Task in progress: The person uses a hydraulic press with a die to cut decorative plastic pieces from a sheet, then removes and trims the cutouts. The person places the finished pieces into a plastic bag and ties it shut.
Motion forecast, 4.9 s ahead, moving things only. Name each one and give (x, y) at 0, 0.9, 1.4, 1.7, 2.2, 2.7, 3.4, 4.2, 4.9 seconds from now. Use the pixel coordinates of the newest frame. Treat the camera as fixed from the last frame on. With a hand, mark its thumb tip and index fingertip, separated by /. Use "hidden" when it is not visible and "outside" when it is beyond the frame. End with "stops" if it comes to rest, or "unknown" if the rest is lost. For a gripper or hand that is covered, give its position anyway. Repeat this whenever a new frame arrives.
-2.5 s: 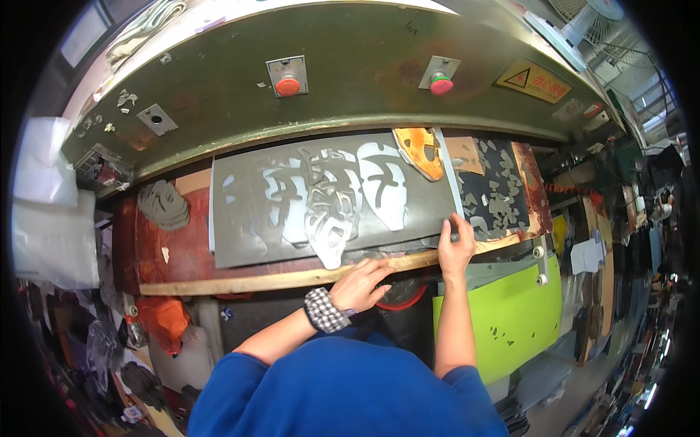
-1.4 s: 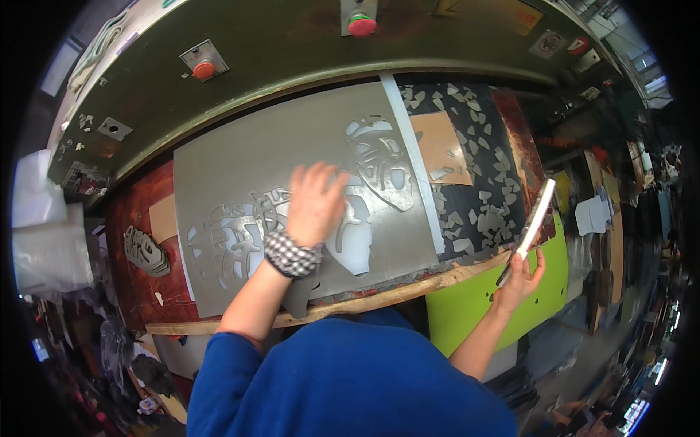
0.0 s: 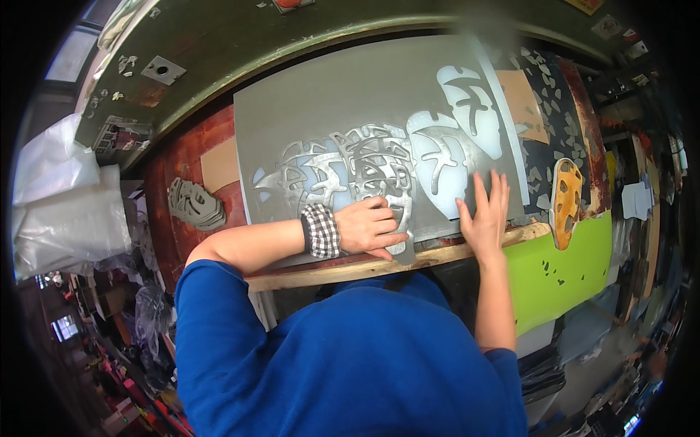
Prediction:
large gray plastic sheet: (366, 137) (366, 137) (366, 137) (366, 137) (378, 132) (374, 133) (364, 142) (357, 145) (354, 146)
small bunch of gray cutouts: (383, 197) (328, 76) (294, 135) (398, 186) (351, 65) (376, 138) (308, 182) (211, 98) (266, 178)
left hand: (388, 258)/(403, 234) (307, 72)/(320, 39) (306, 151)/(300, 108) (401, 236)/(431, 217) (341, 63)/(358, 38) (381, 156)/(393, 142) (319, 244)/(338, 225) (193, 131)/(206, 110) (271, 201)/(272, 172)
right hand: (464, 201)/(478, 177) (406, 247)/(403, 246) (413, 236)/(405, 240) (423, 232)/(412, 227) (419, 233)/(409, 233) (424, 218)/(401, 215) (355, 244)/(342, 230) (342, 239)/(338, 245) (338, 224)/(322, 230)

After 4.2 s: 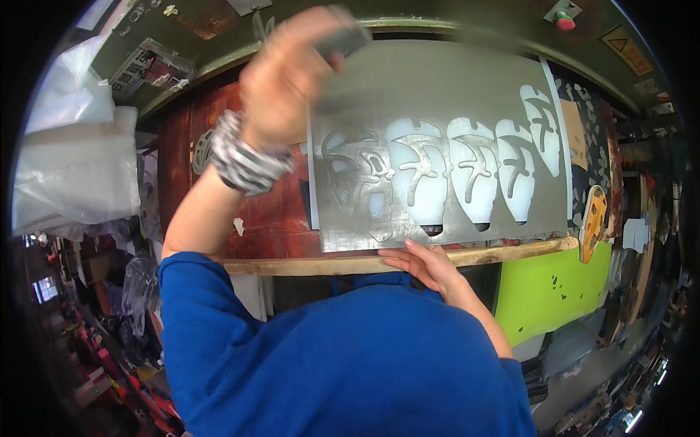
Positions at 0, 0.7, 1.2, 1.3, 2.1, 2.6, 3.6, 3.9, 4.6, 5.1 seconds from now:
large gray plastic sheet: (437, 142) (440, 148) (443, 137) (435, 147) (227, 190) stops
small bunch of gray cutouts: (323, 42) (346, 156) (165, 57) (127, 86) (235, 154) hidden hidden hidden hidden hidden
stack of gray cutouts: (203, 153) (203, 153) (203, 153) (203, 153) (203, 153) (180, 193) (217, 254) (205, 258) (181, 353) (183, 339)
left hand: (311, 69)/(333, 50) (354, 182)/(359, 150) (86, 68)/(125, 34) (72, 85)/(96, 59) (271, 174)/(274, 153) (220, 157)/(225, 147) (243, 237)/(229, 210) (226, 243)/(211, 217) (201, 346)/(202, 343) (204, 333)/(207, 327)
right hand: (408, 236)/(393, 241) (409, 219)/(385, 223) (409, 239)/(400, 241) (412, 255)/(402, 251) (302, 166)/(303, 155) (266, 166)/(274, 153) (285, 228)/(280, 200) (259, 229)/(255, 205) (179, 331)/(183, 337) (175, 326)/(170, 331)

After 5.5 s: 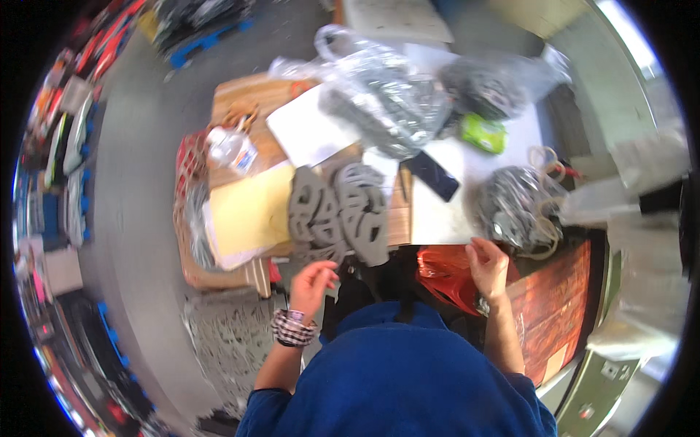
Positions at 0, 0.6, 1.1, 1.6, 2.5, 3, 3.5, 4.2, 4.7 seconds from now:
green air blow gun with hose: hidden hidden hidden (568, 251) (456, 305) (405, 241) (440, 254) (453, 211) (456, 219)
left hand: (326, 270)/(334, 266) (504, 254)/(507, 251) (514, 254)/(505, 253) (562, 177)/(557, 194) (444, 306)/(447, 276) (308, 213)/(299, 192) (309, 214)/(299, 194) (375, 247)/(368, 216) (341, 229)/(322, 208)
right hand: (469, 247)/(473, 239) (530, 306)/(531, 304) (525, 306)/(525, 303) (525, 289)/(537, 279) (471, 293)/(469, 269) (405, 247)/(432, 230) (440, 258)/(465, 244) (453, 218)/(461, 195) (364, 217)/(382, 192)

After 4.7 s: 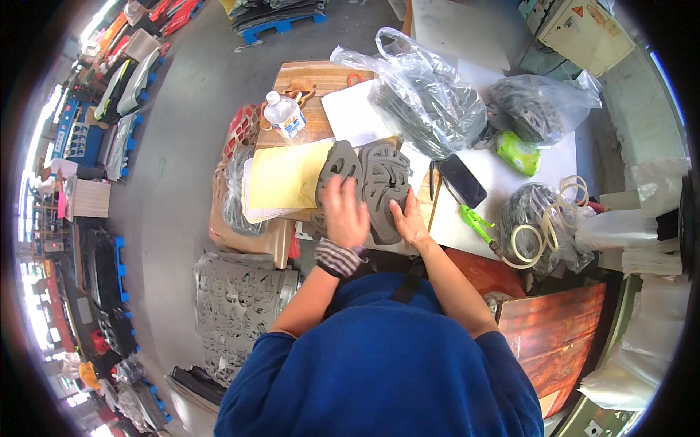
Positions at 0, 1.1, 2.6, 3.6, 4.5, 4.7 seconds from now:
clear plastic bag: hidden hidden (281, 327) (273, 299) (249, 297) (259, 287)
left hand: (364, 206)/(351, 181) (599, 238)/(597, 223) (244, 314)/(241, 294) (275, 293)/(282, 291) (220, 277)/(225, 274) (201, 264)/(206, 259)
right hand: (389, 205)/(412, 187) (492, 320)/(493, 311) (314, 327)/(311, 301) (275, 295)/(272, 290) (306, 328)/(312, 327) (329, 306)/(347, 312)

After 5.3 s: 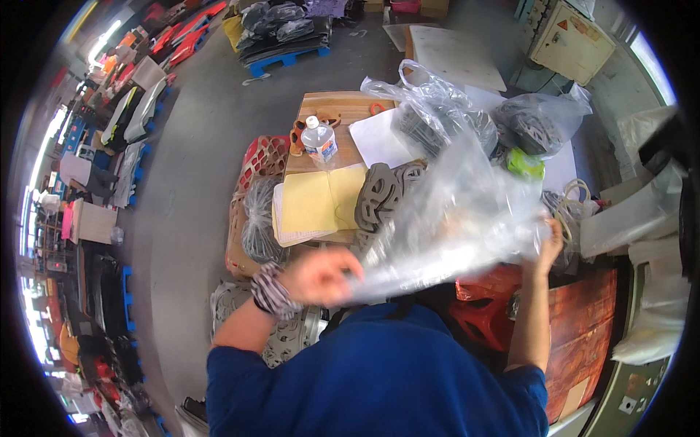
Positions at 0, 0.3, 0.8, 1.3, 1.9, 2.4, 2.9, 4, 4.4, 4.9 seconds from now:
clear plastic bag: (454, 224) (399, 203) (399, 190) (399, 196) (397, 212) stops
left hand: (329, 278)/(335, 262) (298, 159)/(300, 159) (336, 209)/(331, 206) (333, 228)/(344, 221) (343, 230)/(350, 230) (345, 226)/(351, 231) (347, 193)/(354, 194) (343, 244)/(348, 244) (356, 241)/(363, 244) (355, 239)/(358, 241)
right hand: (531, 222)/(532, 221) (465, 260)/(460, 243) (458, 223)/(455, 205) (471, 226)/(461, 219) (442, 237)/(429, 238) (446, 234)/(440, 241) (459, 196)/(449, 200) (444, 249)/(436, 242) stops

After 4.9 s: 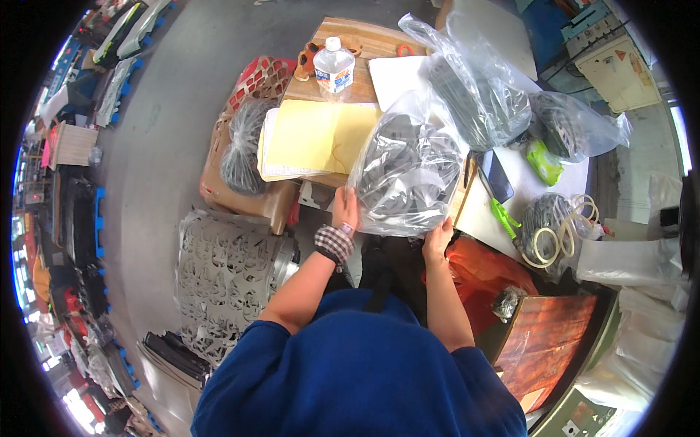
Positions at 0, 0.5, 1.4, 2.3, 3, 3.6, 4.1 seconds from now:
clear plastic bag: (407, 167) (400, 167) (395, 178) (411, 176) (402, 184) (405, 186) (399, 186)
left hand: (349, 185)/(352, 188) (336, 185)/(339, 187) (343, 158)/(350, 165) (348, 145)/(359, 152) (351, 159)/(355, 158) (359, 144)/(363, 139) (350, 164)/(353, 165)
right hand: (439, 213)/(435, 211) (438, 218)/(436, 219) (445, 195)/(434, 193) (445, 172)/(440, 179) (446, 197)/(444, 199) stops

